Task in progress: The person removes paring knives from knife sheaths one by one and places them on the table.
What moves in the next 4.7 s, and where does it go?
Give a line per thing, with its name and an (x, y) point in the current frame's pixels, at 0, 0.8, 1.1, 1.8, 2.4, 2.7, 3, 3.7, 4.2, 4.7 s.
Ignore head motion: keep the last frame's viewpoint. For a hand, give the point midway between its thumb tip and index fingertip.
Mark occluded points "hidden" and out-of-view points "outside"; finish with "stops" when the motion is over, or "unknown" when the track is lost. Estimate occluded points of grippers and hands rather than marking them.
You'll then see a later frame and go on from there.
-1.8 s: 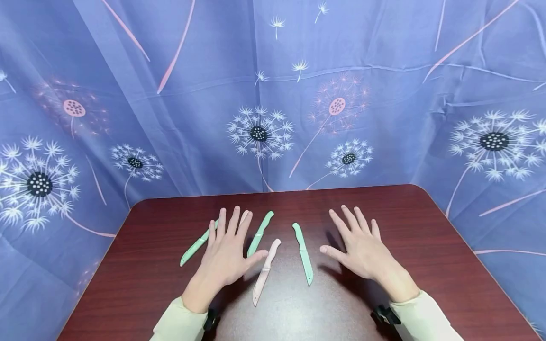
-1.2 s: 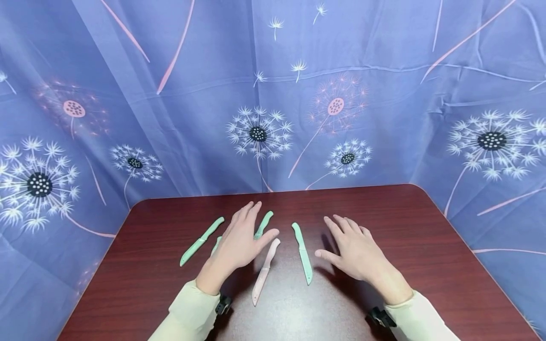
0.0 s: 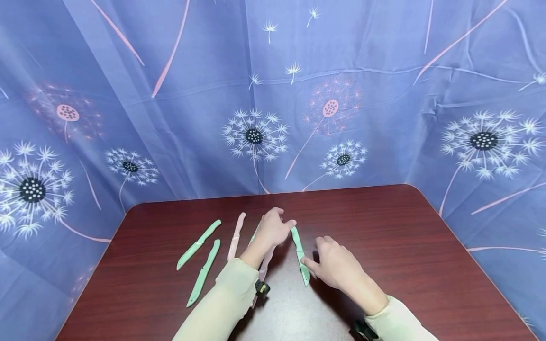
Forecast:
green paring knife: (299, 245) (299, 246) (300, 244) (299, 239) (294, 234) (292, 233) (289, 231) (284, 229) stops
green knife sheath: (304, 269) (305, 265) (307, 263) (308, 259) (306, 253) (307, 251) (306, 249) (303, 239) (300, 236) (301, 233)
left hand: (291, 215) (299, 226) (298, 219) (296, 220) (287, 214) (285, 214) (283, 215) (281, 223) (281, 225) (280, 228)
right hand: (313, 257) (308, 267) (311, 268) (306, 258) (305, 251) (304, 249) (304, 246) (304, 241) (303, 238) (302, 234)

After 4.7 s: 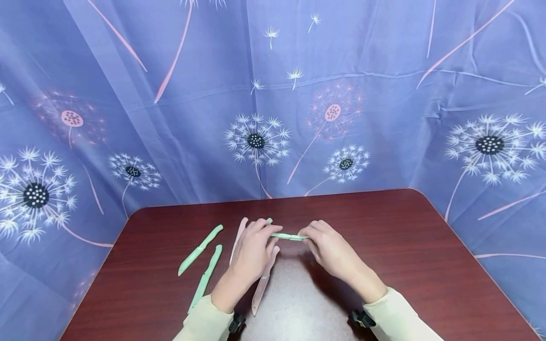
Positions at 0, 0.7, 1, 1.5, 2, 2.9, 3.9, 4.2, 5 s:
right hand: (304, 240) (302, 234) (304, 233) (304, 233) (305, 232) (305, 232) (307, 231) (308, 231) (312, 230)

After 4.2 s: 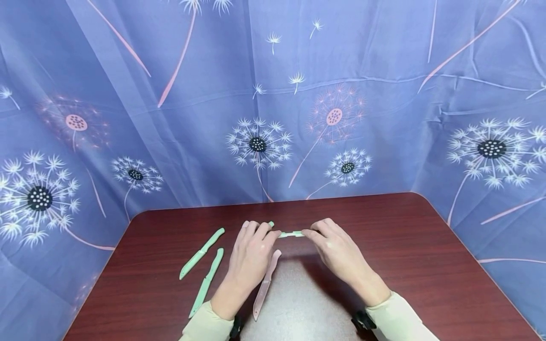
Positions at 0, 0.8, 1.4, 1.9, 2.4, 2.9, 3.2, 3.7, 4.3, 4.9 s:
green paring knife: (284, 235) (282, 234) (281, 233) (280, 232) (277, 231) (274, 226) (277, 218) (286, 211) (302, 206) (319, 213)
green knife sheath: (300, 234) (302, 233) (302, 232) (302, 231) (306, 229) (313, 222) (321, 216) (336, 208) (343, 206) (345, 215)
left hand: (276, 235) (274, 232) (274, 231) (274, 232) (271, 229) (266, 227) (270, 220) (283, 213) (304, 210) (322, 218)
right hand: (310, 234) (314, 233) (315, 232) (315, 231) (318, 229) (329, 224) (334, 218) (342, 209) (349, 206) (350, 210)

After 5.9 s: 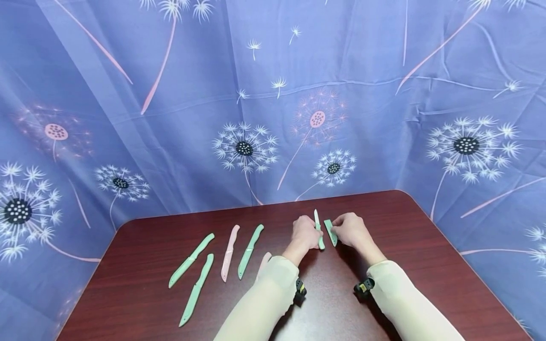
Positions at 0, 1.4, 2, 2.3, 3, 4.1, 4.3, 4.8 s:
pink paring knife: (264, 261) (264, 261) (264, 261) (264, 261) (264, 261) (252, 277) (254, 276) (251, 273)
left hand: (325, 232) (321, 228) (312, 222) (298, 223) (270, 238) (269, 258) (266, 256) (270, 253)
right hand: (335, 228) (332, 222) (330, 217) (325, 219) (311, 244) (278, 283) (276, 285) (273, 286)

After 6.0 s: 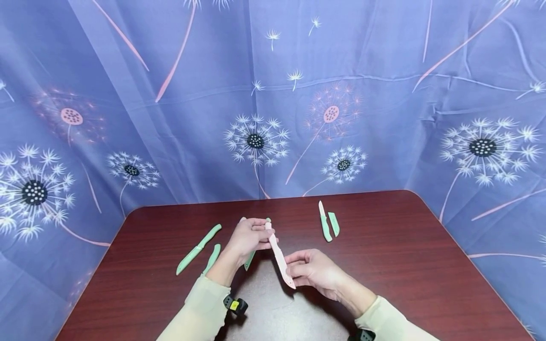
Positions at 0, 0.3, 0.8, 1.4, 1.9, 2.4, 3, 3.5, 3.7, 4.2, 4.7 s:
pink paring knife: (276, 246) (276, 241) (278, 236) (276, 236) (275, 237) (275, 237) (276, 234) (276, 231) stops
pink knife sheath: (286, 271) (292, 264) (297, 252) (296, 244) (294, 240) (292, 238) (290, 236) stops
right hand: (286, 268) (292, 261) (298, 252) (300, 245) (299, 239) (298, 236) (298, 235) stops

